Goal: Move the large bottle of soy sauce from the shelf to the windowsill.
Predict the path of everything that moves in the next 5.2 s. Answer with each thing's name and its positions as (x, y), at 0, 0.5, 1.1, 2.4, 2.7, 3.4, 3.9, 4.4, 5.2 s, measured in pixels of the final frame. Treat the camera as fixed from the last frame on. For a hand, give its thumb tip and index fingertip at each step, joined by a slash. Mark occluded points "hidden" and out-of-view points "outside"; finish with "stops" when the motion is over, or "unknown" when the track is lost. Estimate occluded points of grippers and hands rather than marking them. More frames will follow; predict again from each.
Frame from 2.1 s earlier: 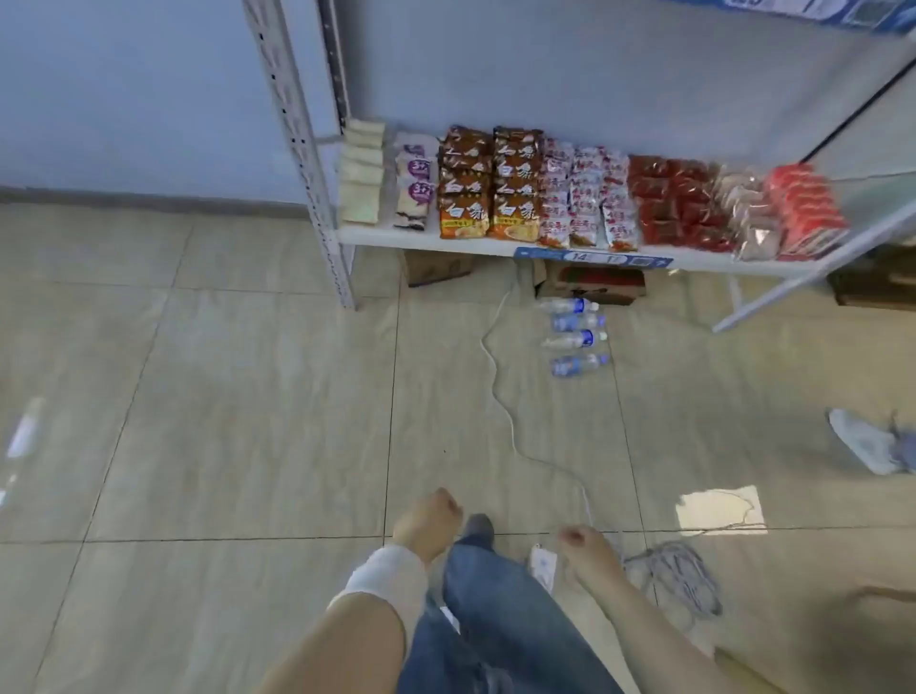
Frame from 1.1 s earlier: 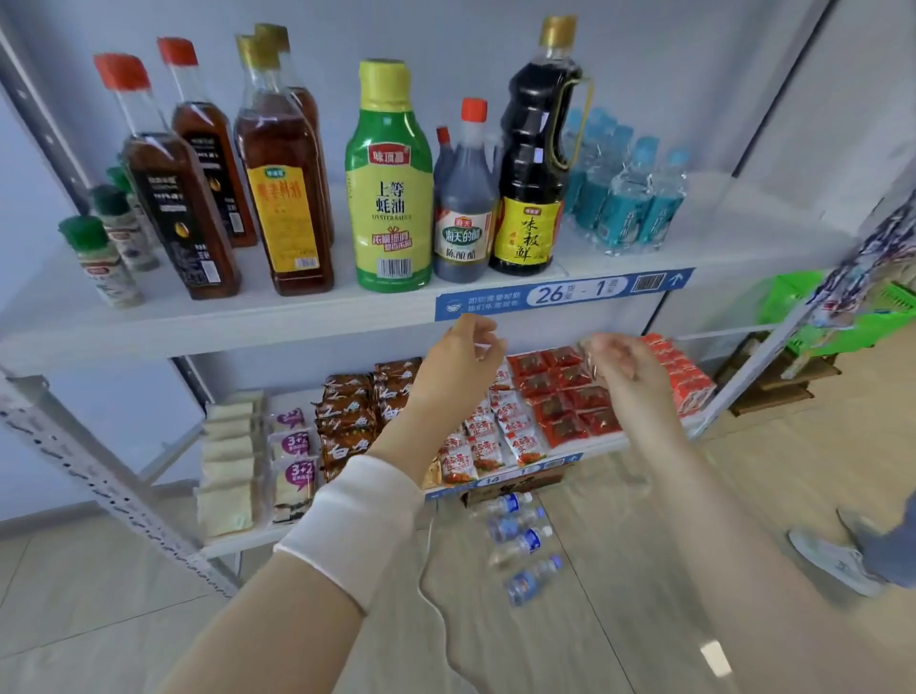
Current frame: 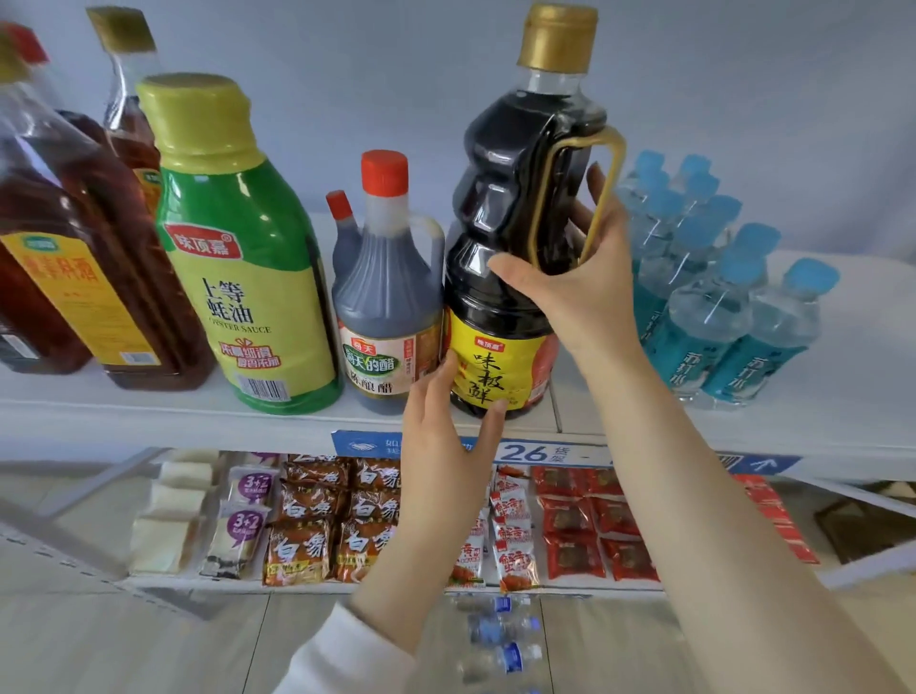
large soy sauce bottle with gold cap: (521, 236) (523, 235) (548, 250) (528, 375) (222, 633) outside hidden hidden hidden
left hand: (499, 400)/(455, 346) (510, 405)/(460, 346) (552, 429)/(462, 326) (556, 648)/(450, 436) outside/(150, 693) unknown
right hand: (490, 258)/(558, 189) (484, 219)/(564, 158) (531, 234)/(592, 165) (510, 363)/(615, 324) unknown

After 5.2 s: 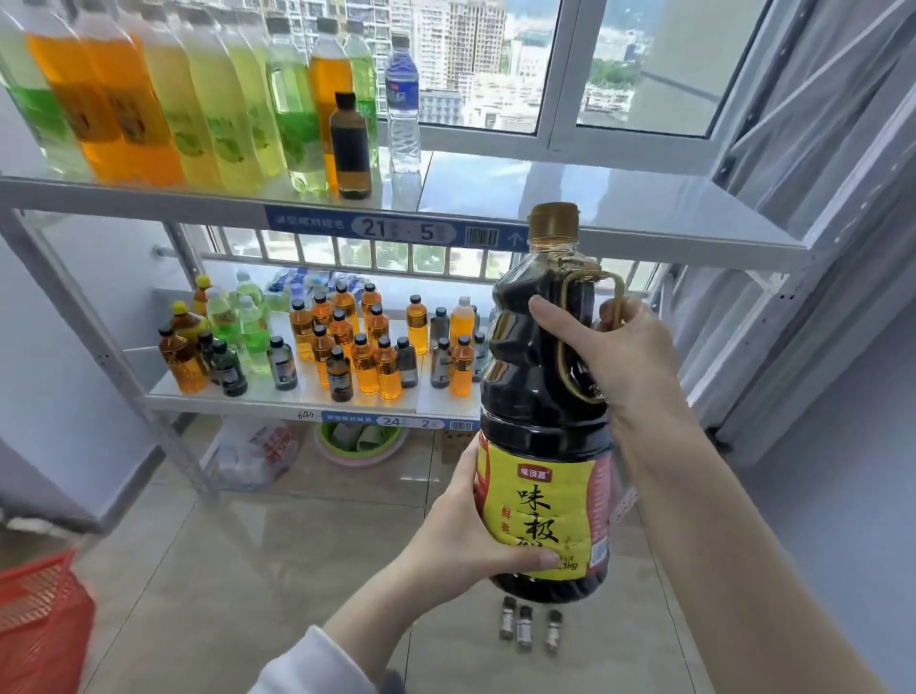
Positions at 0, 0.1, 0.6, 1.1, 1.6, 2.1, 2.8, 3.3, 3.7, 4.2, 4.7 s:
large soy sauce bottle with gold cap: (548, 415) (518, 350) (474, 165) (475, 90) (466, 96) (463, 95) (466, 101) (463, 102) (463, 103) (463, 113) (463, 113)
left hand: (555, 558)/(506, 437) (528, 480)/(493, 391) (478, 265)/(459, 218) (477, 187)/(452, 145) (468, 186)/(443, 148) (465, 192)/(440, 142) (450, 195)/(439, 161) (448, 191)/(438, 160) (448, 193)/(439, 161) (441, 200)/(424, 167) (414, 368)/(421, 350)
right hand: (528, 298)/(572, 299) (501, 250)/(543, 254) (465, 90)/(503, 108) (463, 19)/(492, 32) (458, 43)/(483, 52) (458, 56)/(485, 66) (473, 171)/(486, 151) (472, 171)/(484, 151) (472, 170)/(485, 151) (474, 195)/(496, 175) (429, 380)/(462, 361)

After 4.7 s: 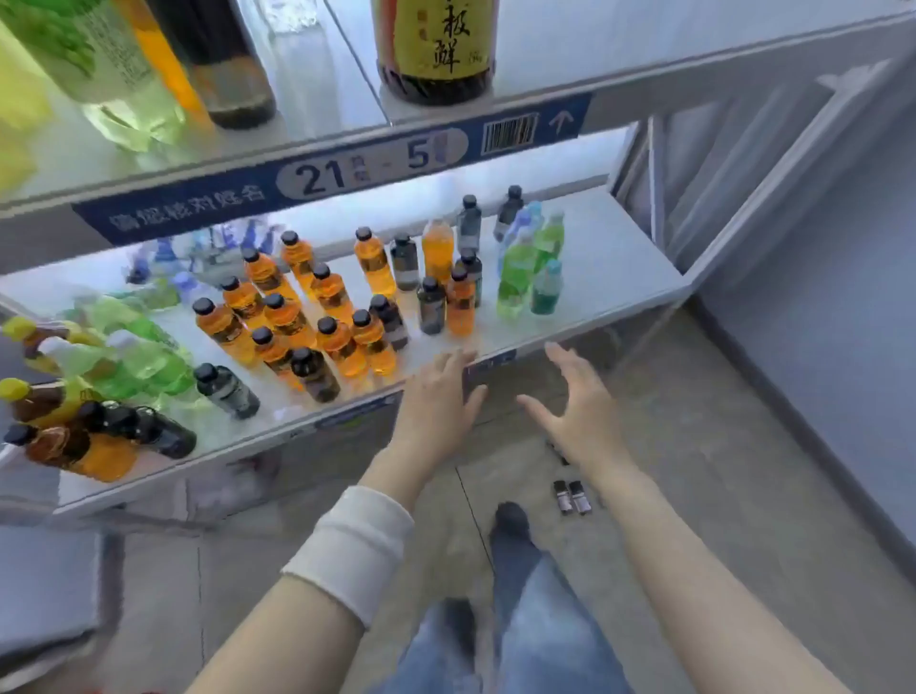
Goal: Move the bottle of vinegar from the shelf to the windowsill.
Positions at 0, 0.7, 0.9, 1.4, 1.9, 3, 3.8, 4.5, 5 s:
left hand: (481, 383)/(472, 347) outside outside outside unknown
right hand: (517, 397)/(544, 347) outside outside outside unknown

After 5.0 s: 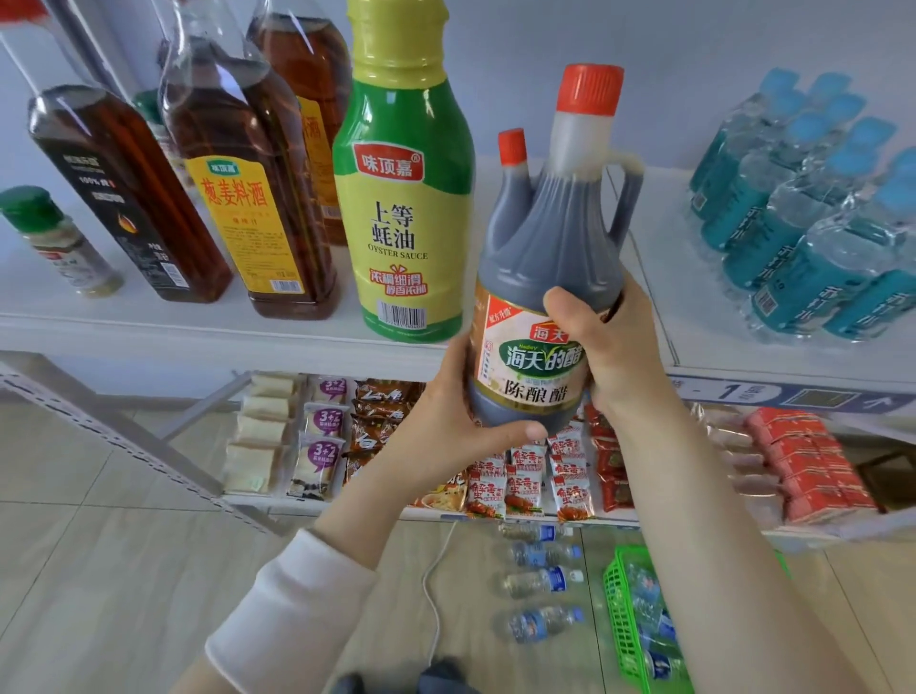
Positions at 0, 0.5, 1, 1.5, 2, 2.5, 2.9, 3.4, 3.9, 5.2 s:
vinegar bottle with red cap: (548, 272) (174, 426) outside outside hidden hidden hidden hidden hidden hidden
left hand: (553, 428)/(504, 326) (236, 602)/(226, 457) outside outside unknown
right hand: (534, 301)/(546, 249) (154, 442)/(214, 360) outside outside unknown

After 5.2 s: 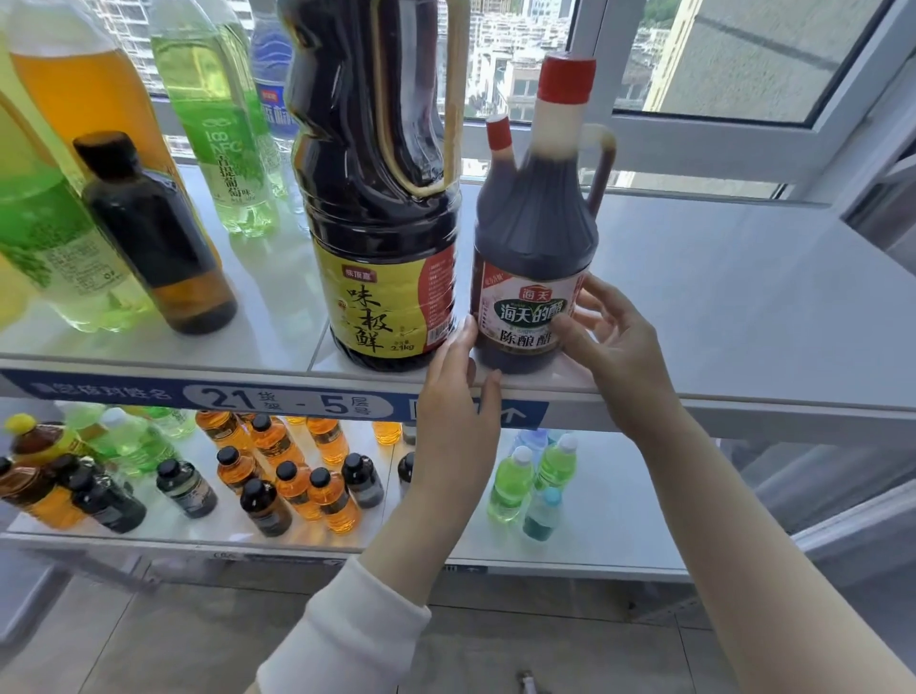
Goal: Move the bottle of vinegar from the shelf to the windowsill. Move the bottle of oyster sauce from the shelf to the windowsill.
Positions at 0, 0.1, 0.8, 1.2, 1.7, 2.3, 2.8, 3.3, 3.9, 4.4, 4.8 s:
vinegar bottle with red cap: (532, 236) (527, 238) (523, 251) outside stops
left hand: (491, 368)/(473, 313) (490, 368)/(471, 314) (484, 370)/(468, 315) (521, 452)/(519, 398) outside outside unknown
right hand: (547, 321)/(568, 270) (544, 319)/(565, 271) (540, 321)/(560, 269) (621, 457)/(638, 415) outside outside unknown

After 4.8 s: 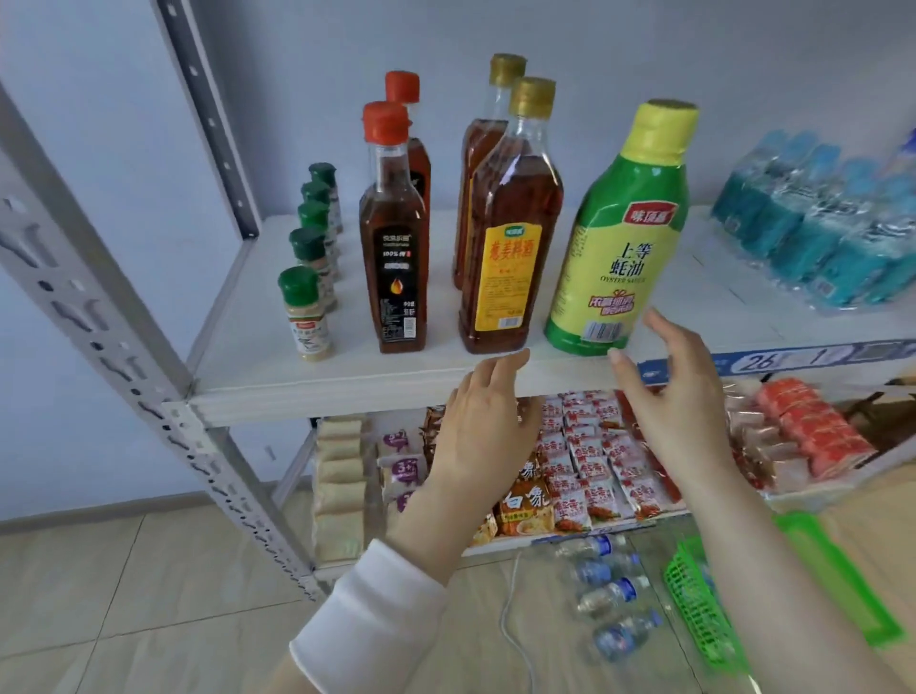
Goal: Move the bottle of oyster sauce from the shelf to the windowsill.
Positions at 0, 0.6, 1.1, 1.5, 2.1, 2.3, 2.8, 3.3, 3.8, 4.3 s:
green oyster sauce bottle: (623, 240) (619, 235) (616, 237) (661, 249) (58, 557) outside outside hidden hidden hidden
left hand: (538, 391)/(523, 341) (631, 345)/(549, 293) (637, 338)/(555, 288) (709, 374)/(587, 304) outside/(61, 627) outside outside unknown
right hand: (610, 352)/(643, 308) (652, 235)/(633, 210) (645, 213)/(640, 199) (709, 210)/(679, 208) outside/(8, 471) outside unknown

